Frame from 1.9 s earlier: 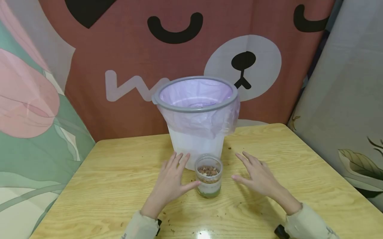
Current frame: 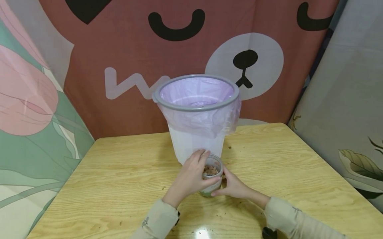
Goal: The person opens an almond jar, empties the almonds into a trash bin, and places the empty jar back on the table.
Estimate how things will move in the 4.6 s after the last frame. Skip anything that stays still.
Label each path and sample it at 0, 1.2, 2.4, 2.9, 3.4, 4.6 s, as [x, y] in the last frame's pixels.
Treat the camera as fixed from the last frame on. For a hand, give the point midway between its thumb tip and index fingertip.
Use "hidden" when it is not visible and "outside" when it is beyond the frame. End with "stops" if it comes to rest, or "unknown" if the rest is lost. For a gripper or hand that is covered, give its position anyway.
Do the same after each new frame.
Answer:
clear almond jar with label: [211, 180] [211, 181] [210, 185] [211, 188] stops
clear round jar lid: [210, 166] [210, 167] [206, 173] [207, 175] stops
left hand: [216, 165] [214, 163] [209, 168] [210, 171] [216, 173] [222, 177]
right hand: [213, 176] [211, 180] [212, 187] [215, 191] stops

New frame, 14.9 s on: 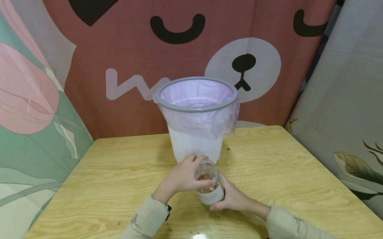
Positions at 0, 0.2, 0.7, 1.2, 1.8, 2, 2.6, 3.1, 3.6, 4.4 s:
clear round jar lid: [205, 171] [203, 171] [201, 171] [197, 172] [192, 172] [190, 173] [186, 175] [184, 178] [182, 181] [180, 185]
left hand: [213, 171] [212, 170] [210, 171] [206, 170] [201, 171] [199, 171] [194, 175] [192, 177] [191, 181] [192, 184]

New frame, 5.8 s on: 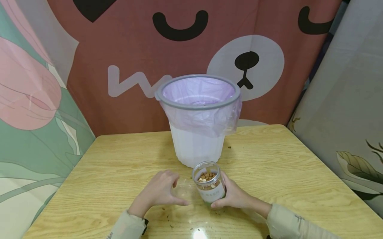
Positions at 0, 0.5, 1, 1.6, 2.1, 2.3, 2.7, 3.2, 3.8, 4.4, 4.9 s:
clear round jar lid: [183, 189] [182, 189] [181, 190] [178, 194] stops
left hand: [183, 197] [180, 198] [180, 190] [178, 194] [177, 197] [176, 200] [176, 197] [177, 198] [179, 190] [177, 178] [177, 165]

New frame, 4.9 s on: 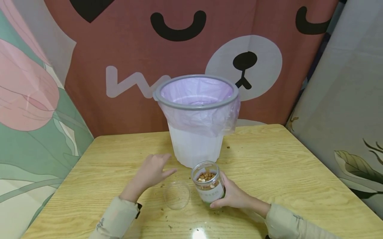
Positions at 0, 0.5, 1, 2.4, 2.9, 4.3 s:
clear almond jar with label: [209, 185] [208, 184] [208, 184] [209, 184] [209, 184] [219, 172]
left hand: [176, 165] [174, 139] [168, 124] [167, 103] [169, 102] unknown
right hand: [212, 185] [212, 186] [212, 186] [211, 186] [212, 186] [222, 176]

